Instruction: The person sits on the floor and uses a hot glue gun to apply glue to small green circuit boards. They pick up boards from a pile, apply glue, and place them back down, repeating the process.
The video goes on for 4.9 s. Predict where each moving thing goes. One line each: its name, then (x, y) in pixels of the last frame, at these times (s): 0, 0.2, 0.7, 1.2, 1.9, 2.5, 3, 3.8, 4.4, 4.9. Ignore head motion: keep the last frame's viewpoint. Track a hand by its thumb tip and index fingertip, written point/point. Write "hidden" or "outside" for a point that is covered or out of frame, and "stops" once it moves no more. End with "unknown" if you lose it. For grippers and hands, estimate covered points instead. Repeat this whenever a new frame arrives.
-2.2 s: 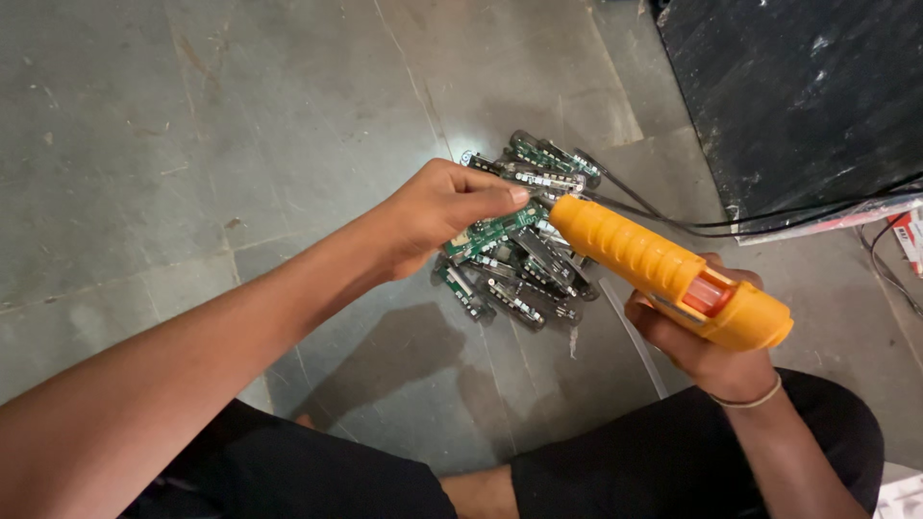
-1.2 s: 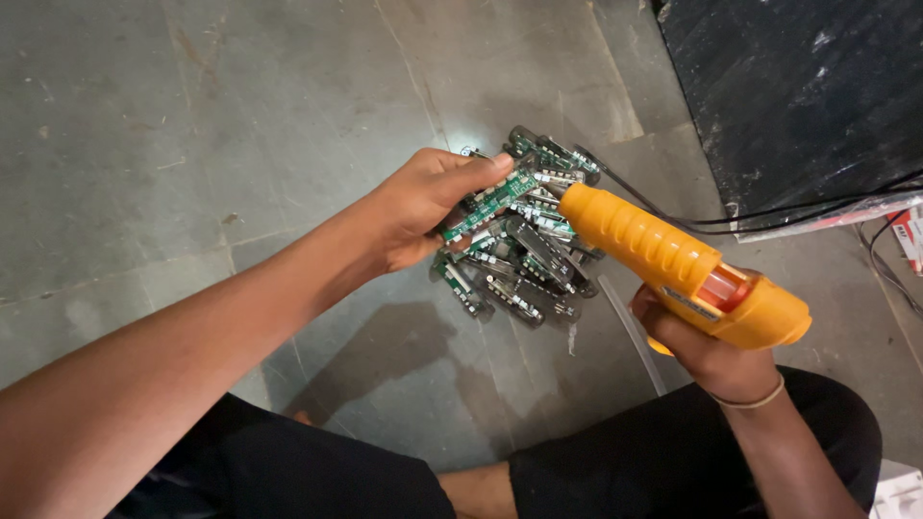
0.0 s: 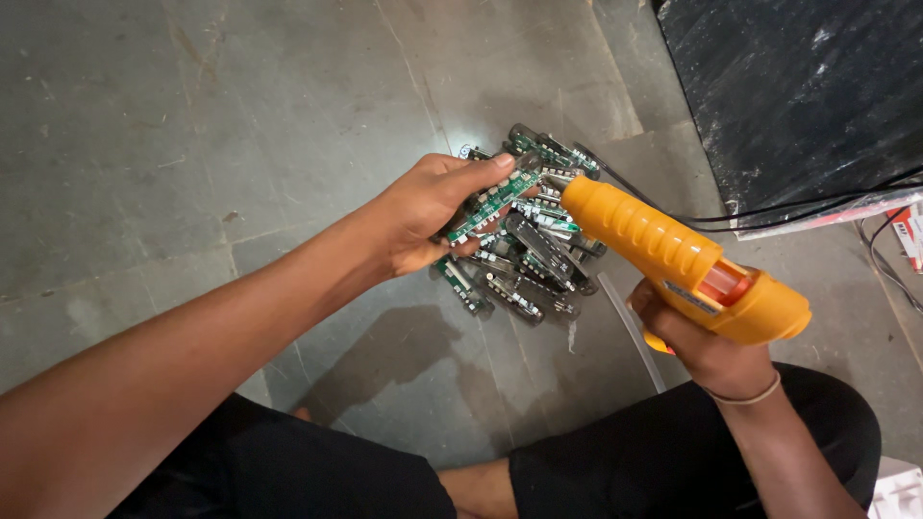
yellow hot glue gun: (681, 261) (683, 261) (668, 266) (674, 263) (670, 264) (678, 252) (615, 275) (608, 284) (595, 292) (606, 291)
green circuit board: (493, 203) (493, 204) (491, 205) (492, 206) (492, 204) (491, 206) (473, 187) (481, 171) (477, 166) (476, 166)
left hand: (509, 160)/(530, 193) (510, 158)/(531, 193) (509, 158)/(528, 191) (508, 159)/(530, 192) (506, 158)/(525, 193) (508, 163)/(528, 195) (471, 146)/(484, 166) (457, 131)/(478, 146) (453, 129)/(476, 146) (450, 128)/(478, 152)
right hand: (643, 305)/(643, 300) (650, 307)/(645, 298) (633, 312)/(634, 310) (640, 310)/(640, 307) (634, 308)/(634, 307) (643, 297)/(642, 287) (584, 321)/(582, 289) (587, 320)/(590, 298) (579, 325)/(586, 311) (590, 319)/(598, 308)

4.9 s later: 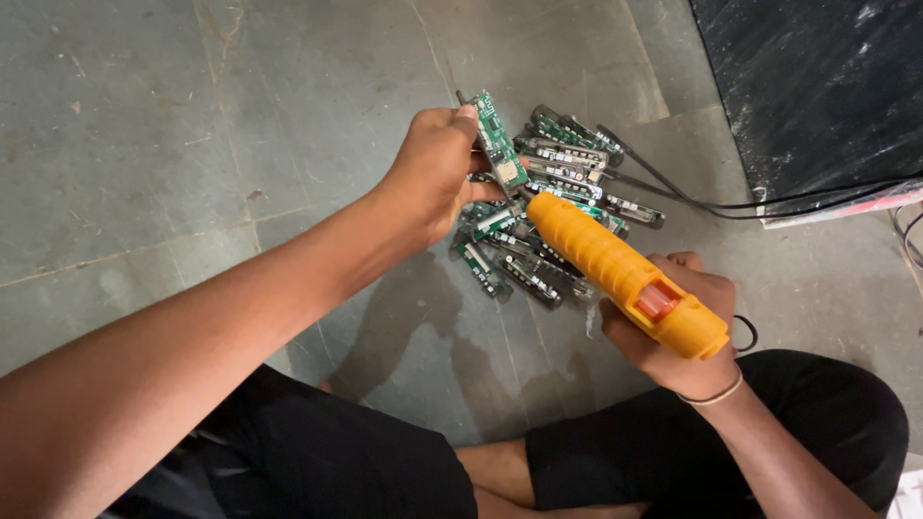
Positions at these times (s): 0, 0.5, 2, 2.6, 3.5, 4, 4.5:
yellow hot glue gun: (627, 275) (635, 271) (618, 279) (633, 271) (654, 255) (662, 254) (637, 261)
right hand: (609, 304)/(619, 292) (617, 298)/(621, 284) (599, 309)/(611, 293) (609, 302)/(621, 293) (637, 304)/(624, 265) (639, 303)/(631, 272) (621, 312)/(605, 288)

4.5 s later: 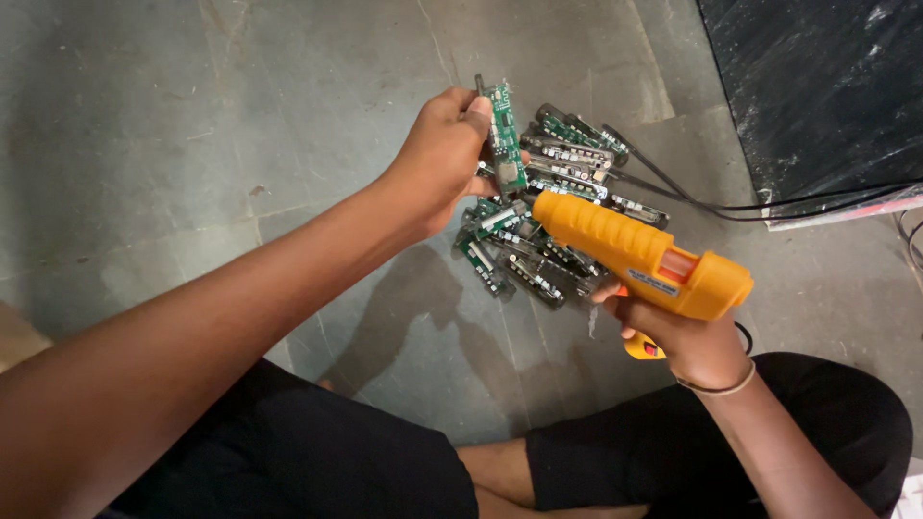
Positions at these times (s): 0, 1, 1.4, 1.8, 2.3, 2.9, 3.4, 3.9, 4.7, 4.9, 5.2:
yellow hot glue gun: (642, 258) (652, 256) (641, 257) (722, 224) (724, 176) (731, 165) (721, 171) (704, 214) (726, 190) (715, 185) (743, 166)
green circuit board: (503, 137) (500, 136) (501, 134) (477, 122) (424, 135) (388, 132) stops
green circuit board: (500, 219) (500, 219) (500, 219) (500, 219) (500, 219) (500, 219) (512, 189) (555, 123) (549, 110) (538, 125) (594, 181)
left hand: (484, 98)/(503, 113) (481, 96)/(501, 113) (479, 96)/(503, 113) (462, 86)/(490, 101) (415, 130)/(413, 133) (481, 179)/(472, 170) (485, 193)/(486, 174) (533, 95)/(530, 140) (491, 50)/(528, 91) (506, 66)/(527, 98) (541, 141)/(567, 144)
right hand: (626, 310)/(610, 286) (630, 310)/(625, 292) (626, 311)/(619, 286) (685, 272)/(674, 219) (697, 200)/(689, 174) (704, 190)/(693, 167) (697, 196)/(692, 171) (662, 274)/(650, 213) (698, 239)/(677, 215) (687, 219)/(666, 207) (752, 197)/(684, 162)

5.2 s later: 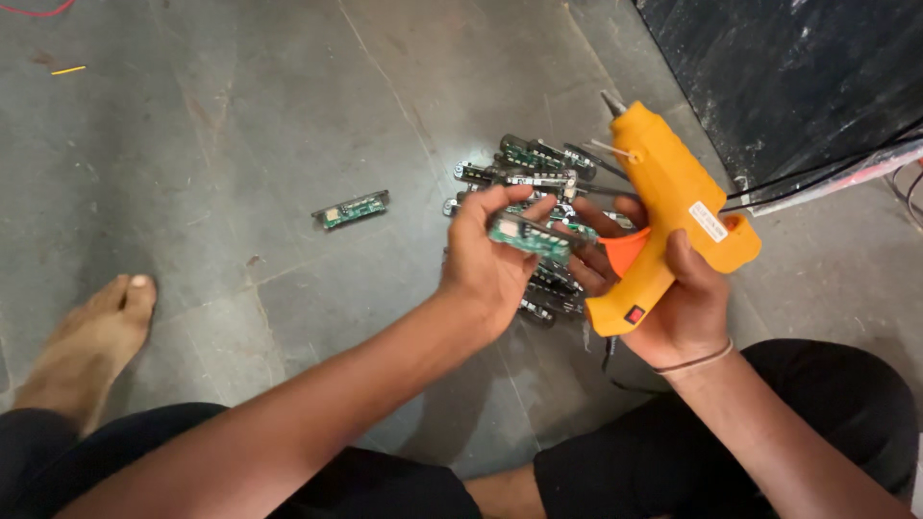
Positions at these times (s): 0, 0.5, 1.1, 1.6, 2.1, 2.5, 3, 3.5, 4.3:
yellow hot glue gun: (675, 202) (668, 190) (624, 264) (602, 267) (602, 268) (600, 267) (598, 271) (607, 263) (610, 264)
green circuit board: (531, 238) (554, 254) (488, 198) (492, 199) stops
left hand: (494, 198)/(521, 196) (550, 251)/(538, 275) (479, 172)/(481, 207) (473, 190)/(488, 209) (478, 193)/(492, 206) (476, 191)/(490, 209) (477, 191)/(492, 212) stops
right hand: (687, 231)/(622, 203) (660, 218)/(616, 204) (598, 312)/(590, 279) (578, 306)/(581, 283) (581, 306)/(590, 290) (584, 307)/(589, 295) (584, 312)/(588, 299) (588, 303)/(595, 293) (589, 305)/(595, 296)

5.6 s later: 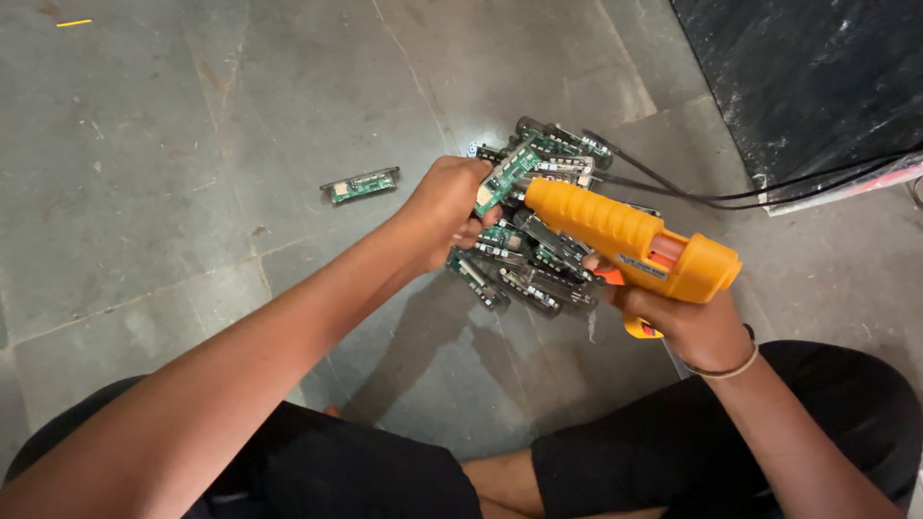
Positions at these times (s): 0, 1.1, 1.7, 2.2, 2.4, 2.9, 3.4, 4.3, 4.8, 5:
yellow hot glue gun: (632, 242) (618, 250) (631, 247) (623, 255) (626, 245) (670, 221) (644, 238) (642, 239) (647, 236) (648, 235)
green circuit board: (506, 174) (518, 187) (519, 187) (520, 191) (517, 186) (518, 180) stops
left hand: (487, 168)/(492, 191) (501, 176)/(507, 198) (504, 181)/(516, 202) (505, 179)/(514, 200) (505, 172)/(516, 190) (500, 170)/(505, 196) (505, 168)/(510, 194) stops
right hand: (621, 296)/(605, 251) (614, 295)/(613, 263) (617, 296)/(618, 259) (618, 298)/(625, 269) (616, 293)/(610, 258) (646, 275)/(638, 238) (625, 289)/(613, 261) (623, 288)/(621, 273) stops

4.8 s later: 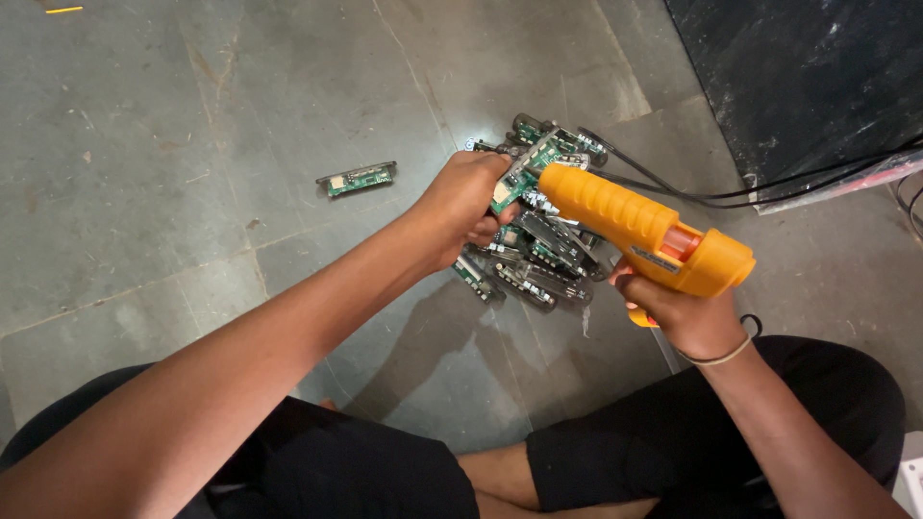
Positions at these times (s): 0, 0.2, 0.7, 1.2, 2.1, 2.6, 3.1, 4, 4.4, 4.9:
right hand: (622, 278)/(624, 265) (626, 282)/(625, 266) (628, 279)/(626, 264) (630, 278)/(627, 257) (631, 277)/(629, 261) (634, 279)/(630, 261) (635, 277)/(631, 251) (641, 272)/(634, 254) (626, 293)/(617, 263) (635, 275)/(629, 255)

